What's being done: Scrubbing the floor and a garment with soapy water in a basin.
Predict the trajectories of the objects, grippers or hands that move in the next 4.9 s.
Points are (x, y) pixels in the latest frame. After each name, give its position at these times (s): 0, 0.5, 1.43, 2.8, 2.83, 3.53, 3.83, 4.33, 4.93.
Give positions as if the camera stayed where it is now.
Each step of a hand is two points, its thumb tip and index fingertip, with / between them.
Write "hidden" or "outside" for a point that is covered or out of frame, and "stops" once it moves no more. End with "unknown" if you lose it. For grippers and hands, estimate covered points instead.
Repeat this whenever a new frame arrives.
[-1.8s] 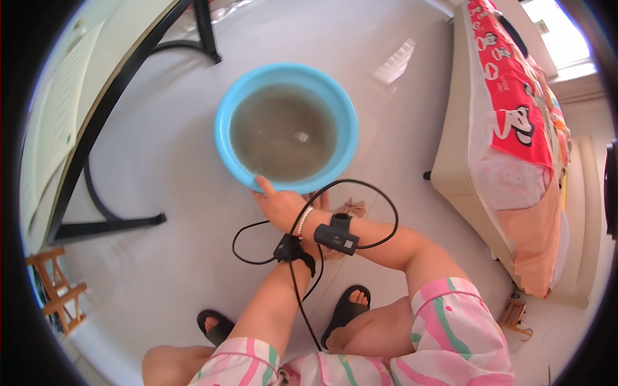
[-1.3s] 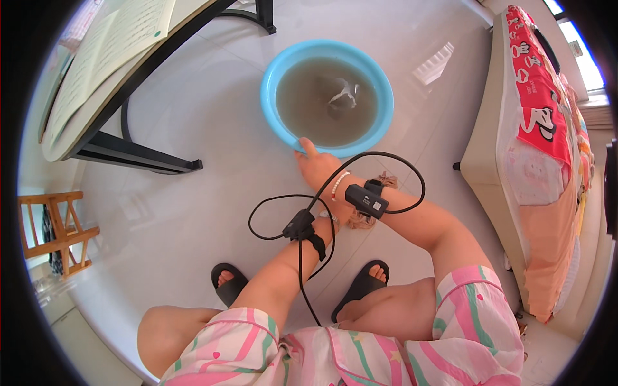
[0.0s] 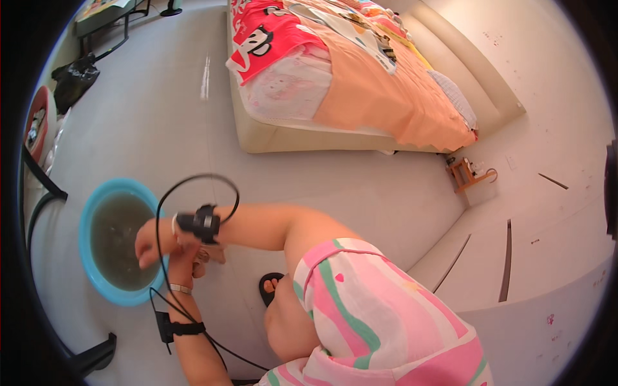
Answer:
beige cloth rag: (201, 258) (120, 228) (144, 317) hidden hidden hidden hidden hidden (75, 311)
left hand: (189, 250)/(187, 245) (78, 244)/(83, 222) (150, 334)/(147, 330) unknown
right hand: (142, 273)/(140, 266) (158, 216)/(158, 236) (167, 325)/(158, 313) unknown

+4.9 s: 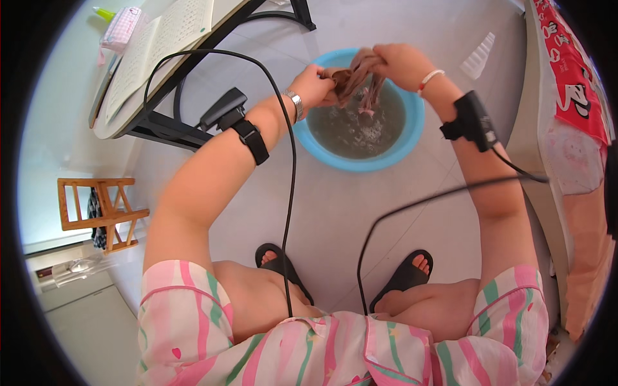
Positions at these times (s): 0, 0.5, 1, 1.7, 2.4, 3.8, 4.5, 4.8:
beige cloth rag: (357, 77) (352, 92) (374, 81) (405, 75) (357, 130) (366, 132) (370, 133) (385, 137)
left hand: (338, 83)/(333, 77) (340, 113)/(337, 103) (388, 86)/(377, 65) (390, 105)/(388, 103) (366, 127)/(362, 119) (368, 137)/(367, 126) (367, 136)/(367, 125) (383, 134)/(368, 118)
right hand: (374, 65)/(380, 57) (371, 98)/(373, 99) (374, 72)/(379, 67) (431, 51)/(424, 50) (356, 109)/(343, 103) (361, 145)/(357, 146) (384, 147)/(376, 134) (400, 150)/(385, 151)

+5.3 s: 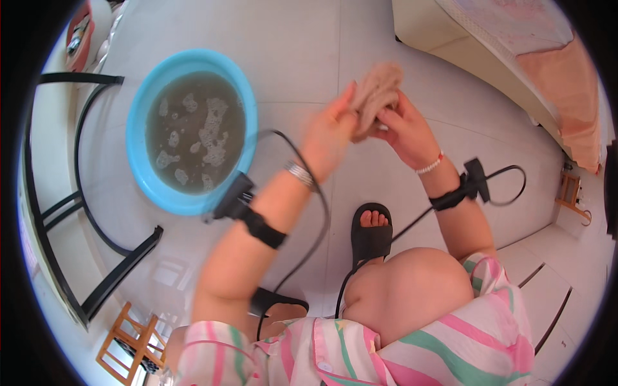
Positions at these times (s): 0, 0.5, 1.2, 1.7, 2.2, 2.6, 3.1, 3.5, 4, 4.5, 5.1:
beige cloth rag: (376, 96) (424, 109) (466, 102) (421, 82) (516, 116) (507, 110) (391, 7) outside (418, 105) (459, 89) (442, 87)
left hand: (352, 115)/(352, 83) (392, 95)/(394, 91) (435, 98)/(428, 82) (404, 112)/(392, 97) (465, 113)/(467, 79) (451, 135)/(450, 133) (410, 11)/(405, 1) (355, 45)/(348, 15) (435, 144)/(437, 134) (445, 134)/(447, 122) (435, 133)/(438, 121)
right hand: (385, 107)/(370, 93) (452, 115)/(449, 109) (518, 102)/(512, 104) (460, 107)/(456, 104) (552, 140)/(546, 116) (559, 115)/(549, 94) (412, 27)/(411, 20) outside (438, 98)/(433, 91) (466, 63)/(469, 52) (446, 55)/(445, 43)

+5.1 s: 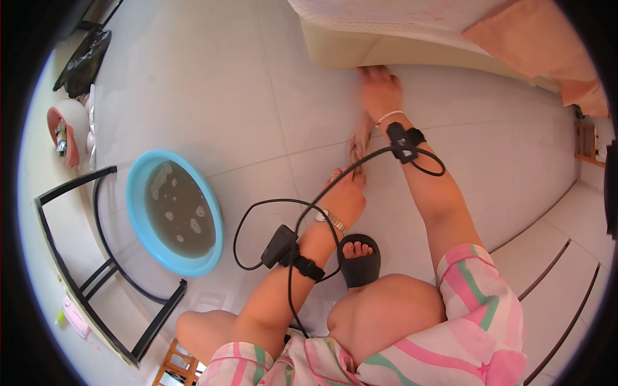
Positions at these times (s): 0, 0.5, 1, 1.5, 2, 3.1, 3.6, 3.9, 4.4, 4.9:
beige cloth rag: (362, 133) (356, 153) (353, 155) (354, 154) (347, 149) (355, 139) (353, 144) (405, 171) (418, 127) (448, 82)
left hand: (357, 195)/(359, 179) (354, 208)/(358, 192) (350, 205)/(352, 193) (348, 206)/(350, 194) (349, 200)/(350, 187) (356, 191)/(347, 177) (358, 191)/(350, 177) (373, 210)/(379, 195) (413, 182)/(418, 154) (449, 135)/(458, 109)
right hand: (365, 83)/(361, 68) (343, 85)/(335, 69) (345, 88)/(343, 76) (341, 88)/(339, 78) (338, 87)/(337, 76) (349, 90)/(352, 72) (336, 82)/(331, 72) (448, 133)/(447, 122) (410, 76)/(419, 58) (450, 45)/(453, 34)

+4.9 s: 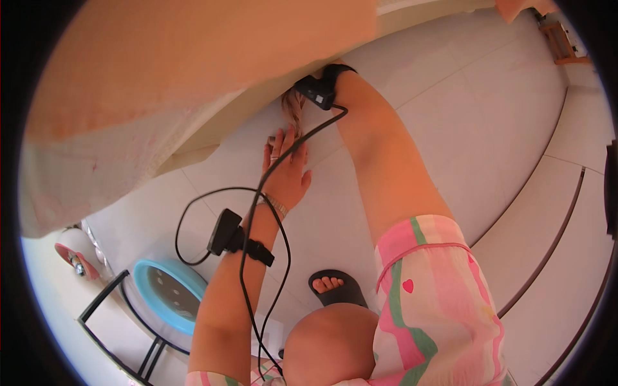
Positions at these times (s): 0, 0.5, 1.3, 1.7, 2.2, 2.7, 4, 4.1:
beige cloth rag: (293, 106) (414, 134) (312, 215) (423, 207) (289, 231) (301, 101) (376, 239) (370, 237)
left hand: (309, 174)/(303, 140) (386, 184)/(389, 156) (291, 229)/(288, 219) (379, 218)/(391, 210) (267, 245)/(271, 238) (283, 144)/(289, 121) (332, 241)/(338, 237) (331, 241)/(338, 237)
right hand: (289, 53)/(290, 36) (456, 106)/(471, 95) (300, 169)/(290, 150) (457, 184)/(472, 179) (281, 215)/(263, 211) (329, 45)/(328, 28) (403, 249)/(432, 240) (399, 247)/(428, 235)

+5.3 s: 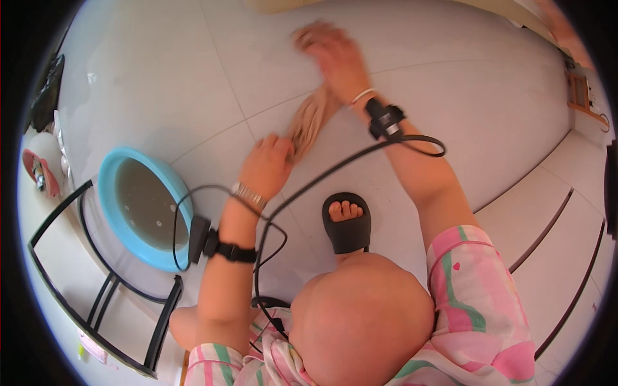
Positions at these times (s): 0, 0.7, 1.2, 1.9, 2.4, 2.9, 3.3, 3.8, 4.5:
beige cloth rag: (312, 114) (367, 202) (260, 184) (259, 278) (252, 271) (246, 267) (251, 260) (296, 214) (271, 232)
left hand: (283, 161)/(290, 151) (337, 195)/(344, 191) (246, 198)/(244, 191) (250, 297)/(255, 289) (218, 272)/(216, 268) (218, 276)/(217, 269) (250, 293)/(246, 285) (306, 255)/(297, 235) (280, 272)/(271, 252)
right hand: (319, 60)/(311, 47) (403, 214)/(421, 215) (236, 146)/(218, 130) (266, 272)/(250, 266) (293, 273)/(273, 247) (262, 260)/(258, 235) (235, 226)/(229, 210) (287, 178)/(294, 149) (284, 209)/(306, 193)

